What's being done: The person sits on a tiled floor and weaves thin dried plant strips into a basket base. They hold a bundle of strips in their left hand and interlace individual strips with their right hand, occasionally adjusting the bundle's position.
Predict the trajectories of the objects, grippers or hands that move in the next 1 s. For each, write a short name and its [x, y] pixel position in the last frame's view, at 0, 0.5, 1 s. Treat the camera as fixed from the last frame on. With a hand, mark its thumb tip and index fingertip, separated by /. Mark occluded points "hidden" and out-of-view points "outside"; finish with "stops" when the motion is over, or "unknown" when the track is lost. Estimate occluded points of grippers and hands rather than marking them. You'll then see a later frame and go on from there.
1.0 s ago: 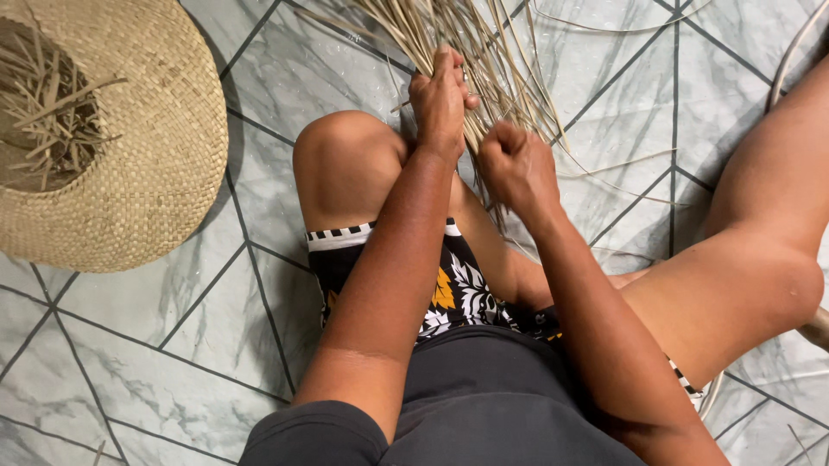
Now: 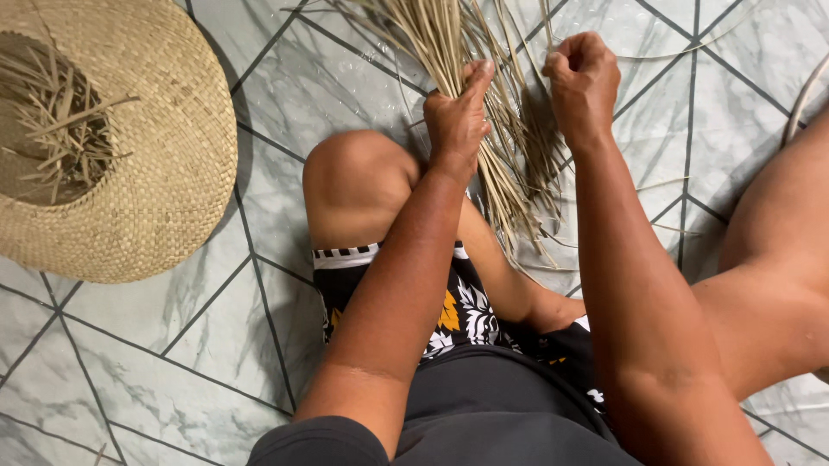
bundle of dried plant strips: [462, 104] [481, 113] [467, 110]
single thin dried plant strip: [551, 41] [539, 82] [550, 115]
left hand: [489, 61]/[485, 79] [522, 70]/[519, 64] [494, 61]/[498, 74]
right hand: [555, 57]/[554, 58] [547, 100]/[541, 104] [584, 166]/[570, 169]

